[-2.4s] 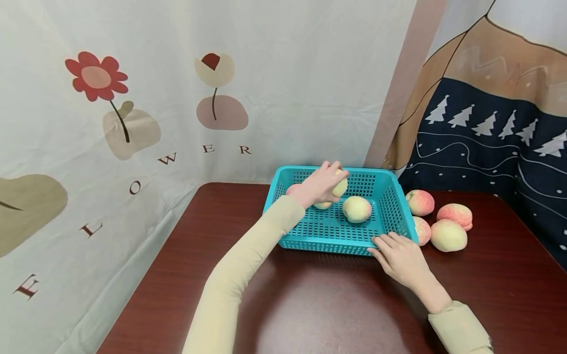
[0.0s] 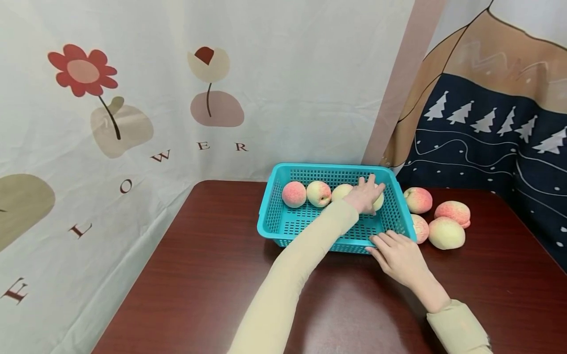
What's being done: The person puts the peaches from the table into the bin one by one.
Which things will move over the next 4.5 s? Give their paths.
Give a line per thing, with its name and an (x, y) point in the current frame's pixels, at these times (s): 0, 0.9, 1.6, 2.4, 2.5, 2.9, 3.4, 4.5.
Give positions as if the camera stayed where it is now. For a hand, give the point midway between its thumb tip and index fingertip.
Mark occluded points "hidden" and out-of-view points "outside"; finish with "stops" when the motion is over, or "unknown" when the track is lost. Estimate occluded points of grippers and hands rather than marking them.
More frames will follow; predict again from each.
speckled pink and cream peach: (319, 194) (318, 200) (305, 212) stops
left hand: (375, 200) (370, 193) (368, 197) (359, 191) (355, 192) (321, 208) (280, 233) (280, 234)
right hand: (361, 245) (361, 245) (361, 245) (362, 246) (362, 246) (362, 246) (362, 246) (376, 242)

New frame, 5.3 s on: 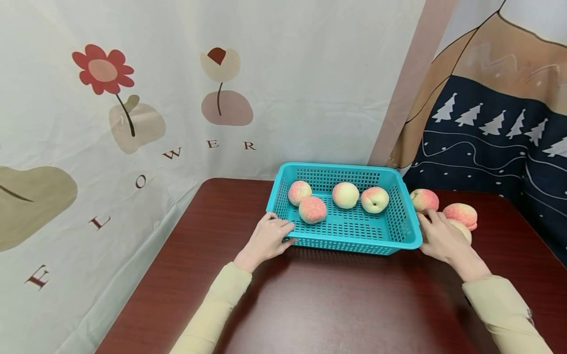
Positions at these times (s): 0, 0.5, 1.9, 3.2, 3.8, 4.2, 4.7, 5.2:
speckled pink and cream peach: (313, 209) (313, 209) (313, 209) (313, 209) (310, 206) (313, 204) (318, 201) (320, 199)
cream peach with pink speckles: (424, 229) hidden (434, 207) (330, 213) (308, 220) (304, 221) (310, 222) (303, 221)
right hand: (408, 227) (395, 225) (421, 203) (313, 217) (292, 224) (287, 222) (295, 221) (288, 216)

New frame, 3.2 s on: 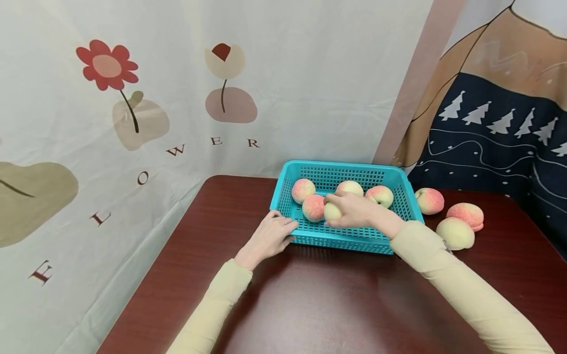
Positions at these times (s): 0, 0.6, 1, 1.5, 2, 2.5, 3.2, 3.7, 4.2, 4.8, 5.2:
speckled pink and cream peach: (315, 207) (314, 204) (317, 203) (323, 200) stops
cream peach with pink speckles: (335, 211) (312, 219) (308, 219) (314, 220) (306, 219) (297, 217) (298, 218) stops
right hand: (317, 215) (295, 223) (291, 220) (299, 219) (292, 214) (281, 211) (282, 216) (302, 211) (347, 202) (420, 205) (439, 218)

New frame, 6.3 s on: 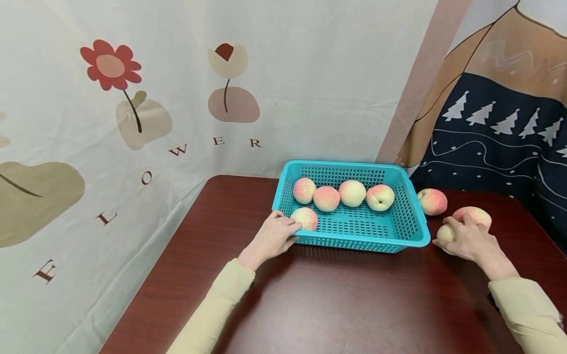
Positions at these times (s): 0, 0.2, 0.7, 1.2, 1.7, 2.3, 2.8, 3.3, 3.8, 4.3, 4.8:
pale yellow peach: (451, 236) (449, 238) (446, 236) (451, 211) (415, 185) (358, 187) (332, 213) (328, 221) stops
creased pink and yellow peach: (472, 219) (471, 221) (468, 224) (455, 230) stops
right hand: (433, 233) (431, 236) (430, 233) (434, 208) (398, 185) (342, 189) (315, 216) (307, 221) (305, 223) (306, 220) (319, 210)

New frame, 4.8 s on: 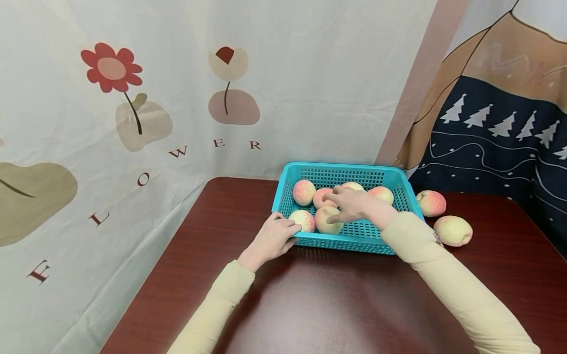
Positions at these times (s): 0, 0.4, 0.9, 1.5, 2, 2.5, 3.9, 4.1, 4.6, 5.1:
creased pink and yellow peach: (454, 231) (454, 231) (454, 231) (454, 231) (448, 229) (447, 229) (418, 193) (404, 195) (375, 207) (361, 214)
right hand: (318, 211) (359, 199) (414, 198) (435, 221) (427, 226) (429, 224) (401, 191) (387, 194) (358, 211) (344, 217)

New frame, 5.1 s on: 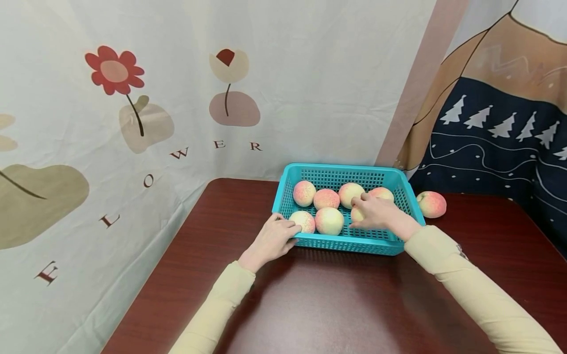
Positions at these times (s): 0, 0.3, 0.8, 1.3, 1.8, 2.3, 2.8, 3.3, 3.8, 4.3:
creased pink and yellow peach: (361, 214) (359, 222) stops
right hand: (344, 218) (340, 225) (338, 227) (340, 216) (387, 186) (416, 190) (410, 201) (413, 201) (416, 198) unknown

